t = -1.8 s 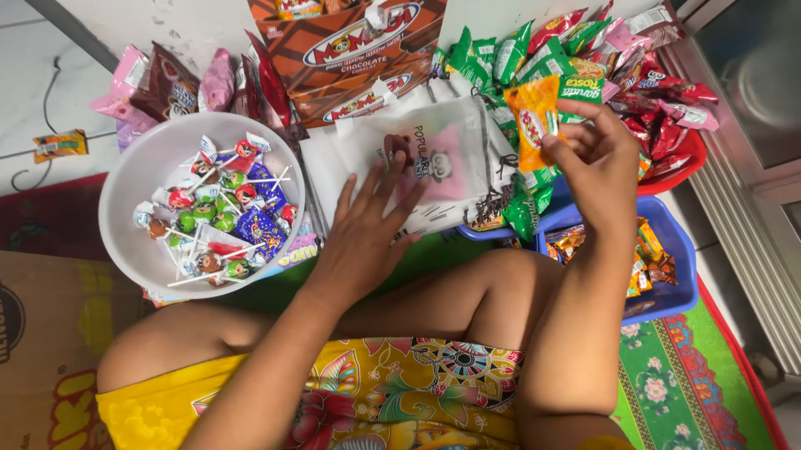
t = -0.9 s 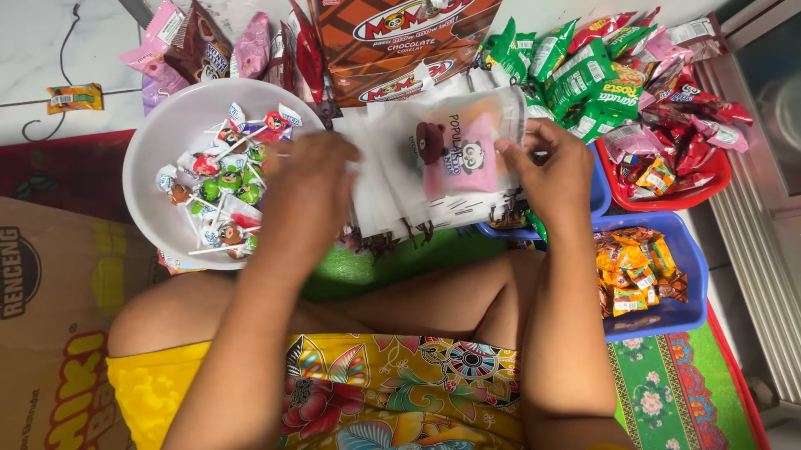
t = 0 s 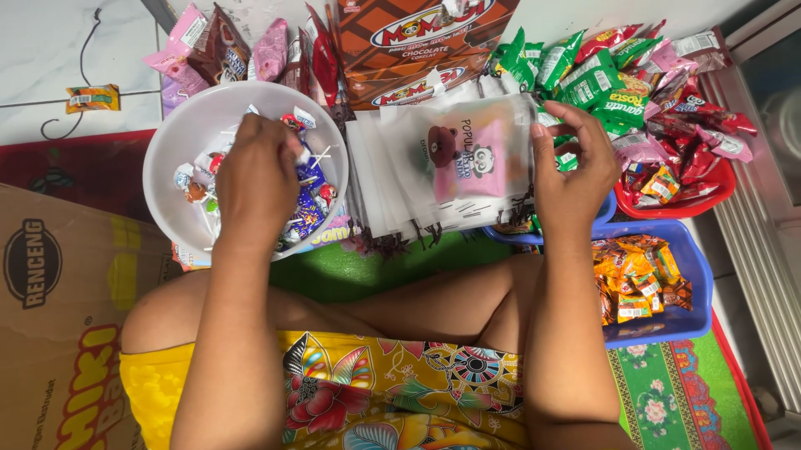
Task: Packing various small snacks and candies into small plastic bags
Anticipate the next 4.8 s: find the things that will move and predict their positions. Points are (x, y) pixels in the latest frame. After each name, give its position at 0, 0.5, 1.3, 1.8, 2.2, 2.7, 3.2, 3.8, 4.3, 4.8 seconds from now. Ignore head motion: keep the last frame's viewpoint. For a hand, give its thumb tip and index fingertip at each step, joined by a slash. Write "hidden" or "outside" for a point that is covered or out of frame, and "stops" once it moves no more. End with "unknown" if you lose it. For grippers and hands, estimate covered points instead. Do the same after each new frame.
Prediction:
frosted drawstring bag with bear print: (458, 150) (471, 140) (460, 150) (474, 148) (464, 153) (451, 155) (453, 157) (450, 163) (433, 159) (441, 165)
orange Momogi snack packet: hidden hidden hidden hidden hidden hidden (449, 142) (460, 159) hidden hidden
red-wrapped lollipop: (250, 122) (426, 155) (539, 144) hidden hidden hidden hidden hidden hidden hidden
left hand: (288, 148)/(293, 151) (423, 181)/(428, 178) (424, 213)/(423, 195) (413, 219)/(411, 217) (438, 225)/(434, 184) (440, 215)/(415, 102) (423, 166)/(403, 129) (416, 144)/(416, 134) (332, 109)/(336, 114) (398, 180)/(384, 117)
right hand: (540, 121)/(551, 107) (425, 189)/(429, 144) (535, 155)/(543, 134) (541, 135)/(551, 119) (525, 141)/(527, 132) (518, 169)/(481, 188) (506, 166)/(491, 152) (505, 163)/(497, 161) (564, 162)/(533, 174) (469, 213)/(493, 141)

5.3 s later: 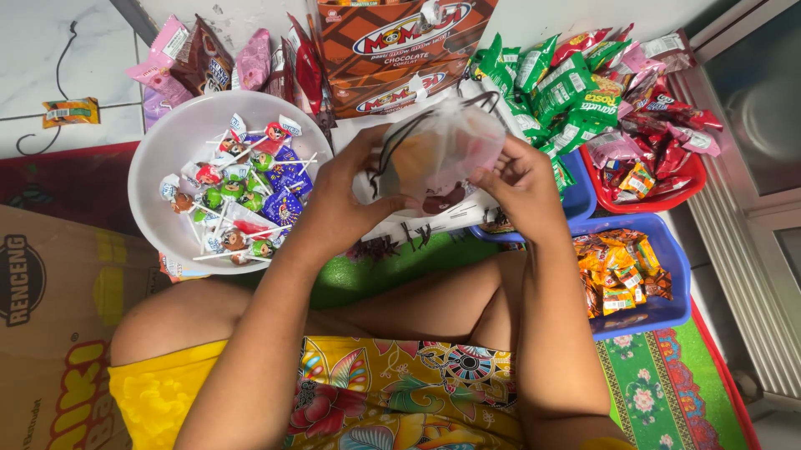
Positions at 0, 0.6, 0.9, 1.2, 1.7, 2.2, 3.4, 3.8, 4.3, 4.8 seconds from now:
frosted drawstring bag with bear print: (436, 156) (286, 165) outside outside hidden hidden hidden hidden hidden hidden
frosted drawstring bag with bear print: (435, 138) (435, 138) (435, 138) (435, 138) (435, 138) (435, 138) (417, 152) (408, 157) (415, 160) (407, 163)
green Garuda Rosta packet: hidden hidden hidden hidden hidden hidden hidden hidden (548, 143) (537, 128)
left hand: (414, 203)/(396, 131) (273, 230)/(184, 132) outside outside outside (317, 224)/(314, 195) (400, 221)/(422, 168) (425, 219)/(466, 162) (428, 202)/(448, 163) (425, 193)/(441, 176)
right hand: (466, 174)/(471, 145) (334, 213)/(341, 138) outside/(19, 164) outside outside (414, 142)/(413, 115) (490, 152)/(488, 145) (451, 197)/(450, 151) (550, 136)/(565, 98) (525, 136)/(534, 116)

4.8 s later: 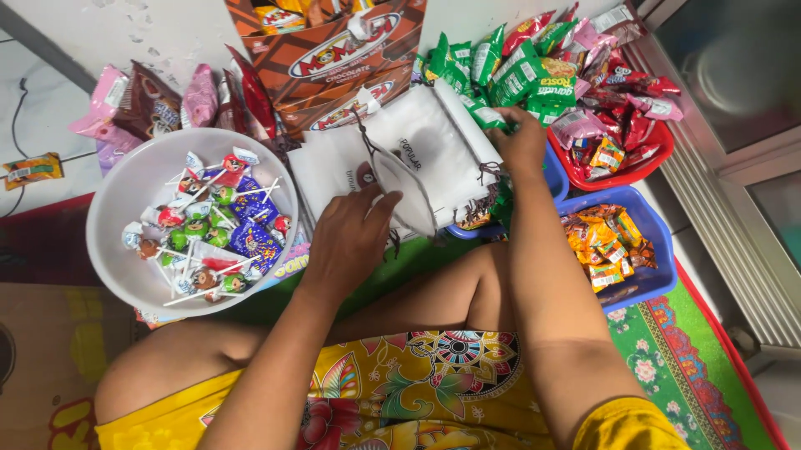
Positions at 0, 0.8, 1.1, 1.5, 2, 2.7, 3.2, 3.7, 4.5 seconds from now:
frosted drawstring bag with bear print: (365, 181) (354, 181) (348, 192) (355, 198) (362, 201) (382, 177) (383, 166) (364, 158) (381, 166)
green Garuda Rosta packet: (498, 122) (447, 171) (440, 208) (437, 197) (382, 190) (372, 165) (373, 156) (365, 148) (365, 148)
lollipop in flat blue wrapper: (257, 244) (257, 244) (257, 244) (257, 244) (257, 244) (257, 244) (260, 246) (317, 171) (508, 143)
left hand: (387, 209)/(399, 191) (366, 212)/(384, 198) (372, 202)/(383, 193) (384, 208)/(396, 197) (395, 215)/(403, 205) (357, 200)/(362, 172) (254, 235)/(263, 228) (298, 180)/(308, 184) (381, 224)/(361, 171)
right hand: (488, 132)/(493, 111) (461, 164)/(456, 154) (441, 198)/(440, 180) (424, 184)/(444, 161) (429, 194)/(407, 183) (413, 188)/(405, 151) (430, 148)/(451, 119) (357, 233)/(350, 156) (519, 131)/(523, 126)

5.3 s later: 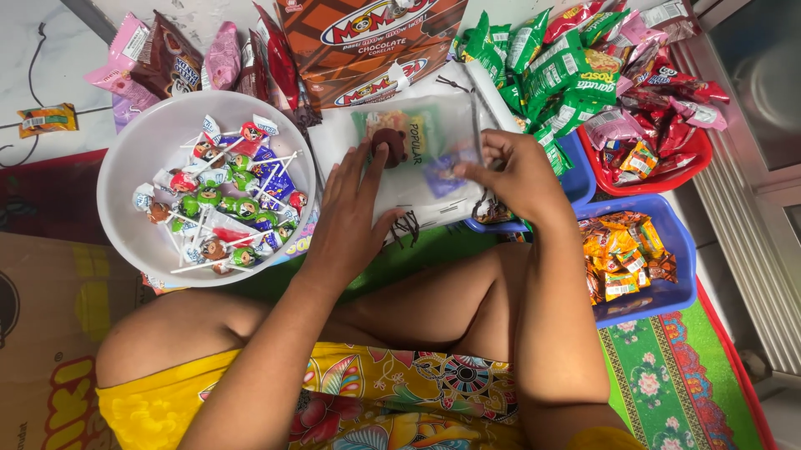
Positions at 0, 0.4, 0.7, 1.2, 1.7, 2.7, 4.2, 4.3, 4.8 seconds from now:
frosted drawstring bag with bear print: (405, 153) (420, 154) (419, 154) (421, 149) (429, 153) (417, 153) (423, 155) stops
green Garuda Rosta packet: (400, 135) (416, 139) (418, 140) (416, 136) (425, 140) (411, 133) hidden hidden hidden
lollipop in flat blue wrapper: (451, 172) (439, 178) (437, 180) (434, 179) (441, 182) hidden hidden hidden hidden
pink snack packet: (222, 56) (222, 56) (222, 56) (222, 56) (226, 54) (487, 96) (445, 154) (443, 149) (439, 158)
left hand: (402, 208)/(384, 144) (400, 200)/(387, 137) (395, 201)/(398, 155) (347, 160)/(344, 134) (264, 120)/(238, 82) (442, 227)/(451, 166) (418, 189)/(411, 127) (419, 124)/(413, 79) outside
right hand: (451, 168)/(451, 155) (477, 160)/(483, 157) (480, 169)/(480, 166) (478, 151)/(492, 119) (476, 133)/(501, 100) (503, 133)/(513, 130) (473, 150)/(483, 132) (480, 138)/(481, 138) (477, 140)/(483, 130)

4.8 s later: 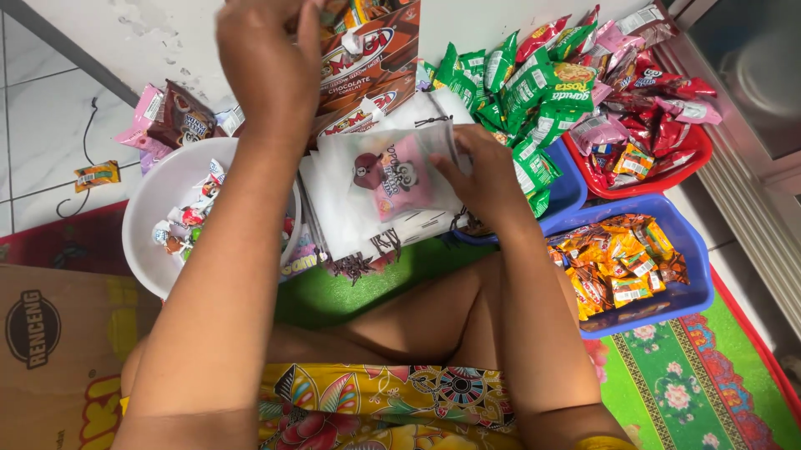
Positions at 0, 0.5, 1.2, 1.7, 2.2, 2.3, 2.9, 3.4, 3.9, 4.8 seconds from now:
frosted drawstring bag with bear print: (388, 172) (394, 175) (388, 171) (392, 152) (376, 164) (372, 171) (372, 180) (390, 167) (381, 152) (385, 147)
pink snack packet: (400, 175) (407, 196) (401, 174) hidden hidden hidden (390, 192) (390, 145) (386, 151) (395, 149)
brown chocolate snack packet: hidden (416, 169) (421, 150) (405, 151) (383, 151) (376, 167) hidden hidden hidden hidden
left hand: (310, 6)/(300, 36) (377, 183)/(377, 161) (391, 222)/(375, 167) (389, 207)/(330, 126) (361, 198)/(322, 128) (345, 182)/(319, 124) (270, 145)/(278, 140) (298, 168)/(305, 148) (386, 197)/(332, 127) (375, 196)/(341, 138)
right hand: (432, 157)/(440, 147) (417, 190)/(414, 155) (448, 166)/(454, 158) (446, 156)/(416, 145) (460, 157)/(413, 154) (459, 163)/(409, 160) (502, 136)/(462, 119) (417, 178)/(466, 97) (411, 168)/(471, 84) (391, 184)/(424, 98)

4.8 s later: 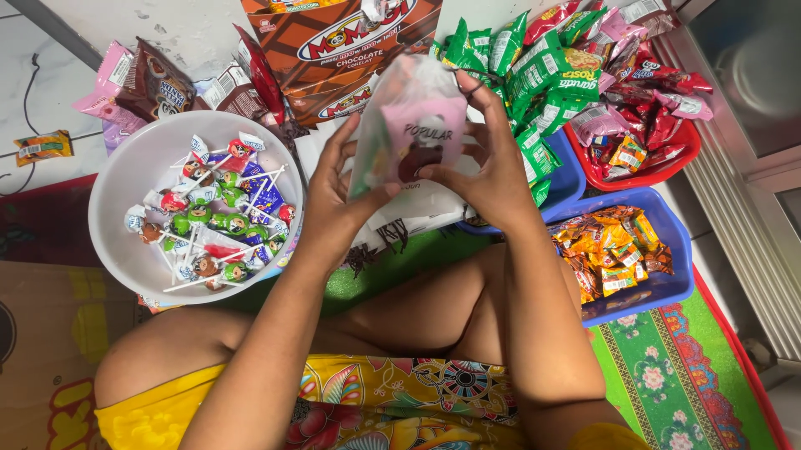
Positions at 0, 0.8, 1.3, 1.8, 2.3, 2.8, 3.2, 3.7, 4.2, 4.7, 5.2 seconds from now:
frosted drawstring bag with bear print: (411, 131) outside outside hidden hidden hidden hidden hidden hidden hidden hidden
pink snack packet: (423, 135) outside outside hidden hidden hidden hidden hidden hidden hidden hidden
frosted drawstring bag with bear print: (393, 172) (393, 172) (393, 172) (393, 172) (400, 148) (407, 141) (373, 148) (377, 158) (375, 163) (364, 162) (362, 162)
green Garuda Rosta packet: hidden hidden hidden hidden hidden hidden hidden (531, 199) (523, 188) (556, 134) (450, 140)
left hand: (399, 185)/(359, 118) outside outside (218, 237)/(167, 190) (401, 228)/(399, 178) (373, 221)/(375, 178) (419, 215)/(421, 156) (414, 207)/(423, 161) (408, 209)/(415, 170) (398, 204)/(397, 173) (397, 180)/(398, 174)
right hand: (416, 173)/(458, 79) (60, 294)/outside outside (355, 152)/(340, 124) (465, 135)/(470, 107) (490, 123)/(480, 126) (440, 167)/(417, 140) (520, 149)/(512, 119) (503, 215)/(514, 169) (546, 141)/(556, 126) (472, 153)/(500, 102)

